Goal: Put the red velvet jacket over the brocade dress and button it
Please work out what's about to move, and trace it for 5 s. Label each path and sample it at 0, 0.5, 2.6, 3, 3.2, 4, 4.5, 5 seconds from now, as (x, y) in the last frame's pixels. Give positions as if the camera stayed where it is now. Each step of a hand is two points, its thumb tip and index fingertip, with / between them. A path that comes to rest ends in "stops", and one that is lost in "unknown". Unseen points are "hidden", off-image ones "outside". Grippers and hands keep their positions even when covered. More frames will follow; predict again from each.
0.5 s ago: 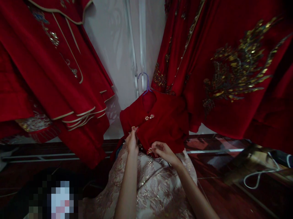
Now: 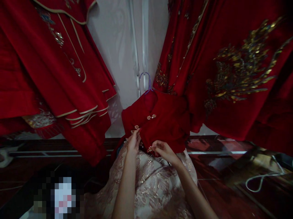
red velvet jacket: (156, 122) (156, 122) (157, 108) (122, 134) stops
pale pink brocade dress: (152, 185) (152, 185) (152, 185) (155, 169) (155, 170) (155, 176) stops
left hand: (139, 130)/(140, 128) (142, 126)/(144, 125) (127, 112)/(127, 114) (129, 114)/(130, 116) (127, 113)/(130, 112) (137, 124)/(141, 124) (153, 128)/(154, 129) (153, 128)/(155, 129)
right hand: (153, 147)/(153, 148) (154, 152)/(155, 152) (179, 94)/(182, 101) (180, 93)/(185, 105) (181, 100)/(180, 101) (199, 113)/(198, 112) (222, 116)/(220, 113) (204, 107)/(202, 106)

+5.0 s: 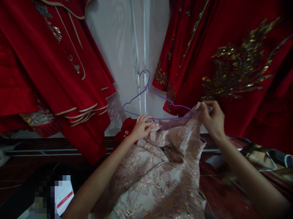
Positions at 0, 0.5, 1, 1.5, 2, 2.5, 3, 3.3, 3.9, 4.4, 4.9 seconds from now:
red velvet jacket: (127, 130) (127, 130) (127, 130) (127, 130) (127, 130) (129, 133) (130, 134) (126, 124) (137, 117) (133, 112) (142, 109)
pale pink brocade dress: (158, 173) (157, 172) (156, 173) (152, 171) (152, 171) (152, 168) (153, 169) (153, 169) (147, 168) stops
left hand: (154, 126)/(156, 128) (155, 124)/(157, 125) (158, 122)/(161, 123) (116, 119)/(118, 119) (120, 112)/(123, 112) (126, 120)/(129, 120) (128, 125)/(130, 124) (124, 106)/(124, 107) (137, 98)/(136, 103) (134, 96)/(135, 101) (137, 103)/(137, 107)
right hand: (204, 105)/(202, 105) (201, 99)/(198, 99) (178, 97)/(177, 97) (179, 95)/(179, 97) (179, 95)/(180, 97) (180, 95)/(181, 97) (180, 95)/(181, 97) (180, 95)/(182, 98) (162, 105)/(167, 107) (156, 109)/(159, 111) (169, 97)/(166, 93)

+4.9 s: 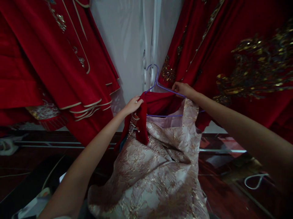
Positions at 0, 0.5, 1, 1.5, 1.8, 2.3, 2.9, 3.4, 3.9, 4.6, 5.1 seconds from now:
red velvet jacket: (151, 107) (152, 108) (157, 108) (161, 116) (163, 116) (164, 115) (165, 115) (165, 114) (164, 114) (166, 117) (162, 118)
left hand: (142, 100)/(142, 104) (144, 102)/(144, 106) (144, 105)/(145, 103) (153, 117)/(153, 113) (155, 121)/(155, 117) (156, 121)/(155, 120) (159, 122)/(158, 120) (160, 121)/(160, 121) (157, 124)/(162, 122) (156, 132)/(159, 129) (141, 129)/(139, 124)
right hand: (175, 95)/(173, 91) (211, 94)/(211, 89) (181, 100)/(185, 102) (158, 111)/(161, 112) (161, 110)/(162, 111) (160, 122)/(159, 117) (162, 119)/(160, 115) (161, 119)/(160, 113) (169, 131)/(166, 116) (157, 131)/(161, 122) (150, 134)/(154, 126)

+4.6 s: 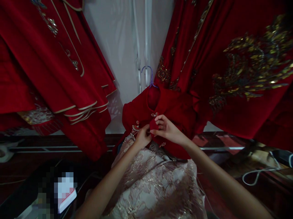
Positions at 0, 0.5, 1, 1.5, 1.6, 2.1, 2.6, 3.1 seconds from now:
left hand: (153, 132)/(155, 129) (138, 129)/(136, 125) (140, 128)/(138, 123) (140, 127)/(139, 125) (140, 127)/(138, 125) (140, 127)/(139, 126) (140, 144)/(141, 137) (142, 143)/(143, 136)
right hand: (152, 131)/(157, 122) (146, 134)/(150, 126) (141, 126)/(142, 121) (143, 125)/(142, 124) (144, 125)/(142, 124) (144, 124)/(141, 124) (159, 137)/(157, 133) (155, 139)/(155, 135)

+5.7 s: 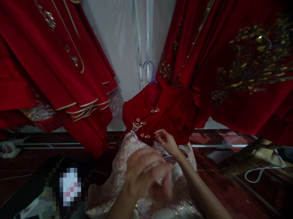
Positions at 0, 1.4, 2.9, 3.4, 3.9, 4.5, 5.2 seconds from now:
red velvet jacket: (160, 114) (160, 114) (161, 114) (160, 115) (158, 100) (131, 131) (131, 131)
pale pink brocade dress: (153, 176) (153, 176) (153, 176) (153, 176) (153, 176) (156, 165) (155, 170)
left hand: (147, 177)/(147, 171) (151, 142)/(150, 143) (160, 113)/(158, 111) (151, 111)/(147, 116) (138, 104)/(134, 106) (129, 106)/(131, 107) (149, 118)/(150, 120)
right hand: (157, 136)/(155, 134) (151, 144)/(153, 140) (165, 151)/(165, 147) (153, 101)/(156, 100) (180, 89)/(184, 95) (192, 88)/(189, 89) (195, 104)/(193, 104)

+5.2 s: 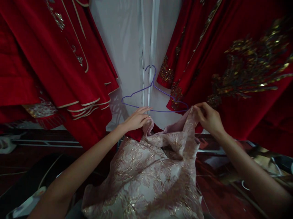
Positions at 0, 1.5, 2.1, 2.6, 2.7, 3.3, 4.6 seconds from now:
red velvet jacket: (135, 133) (135, 133) (135, 133) (135, 133) (135, 133) (135, 133) (136, 117)
left hand: (149, 120)/(150, 122) (122, 110)/(123, 112) (121, 112)/(122, 114) (120, 112)/(122, 113) (119, 114)/(121, 114) (130, 103)/(132, 106) (140, 93)/(139, 98)
right hand: (195, 108)/(193, 108) (183, 91)/(183, 93) (183, 91)/(182, 93) (183, 92)/(183, 93) (183, 92)/(182, 94) (183, 92)/(182, 94) (182, 93)/(184, 97)

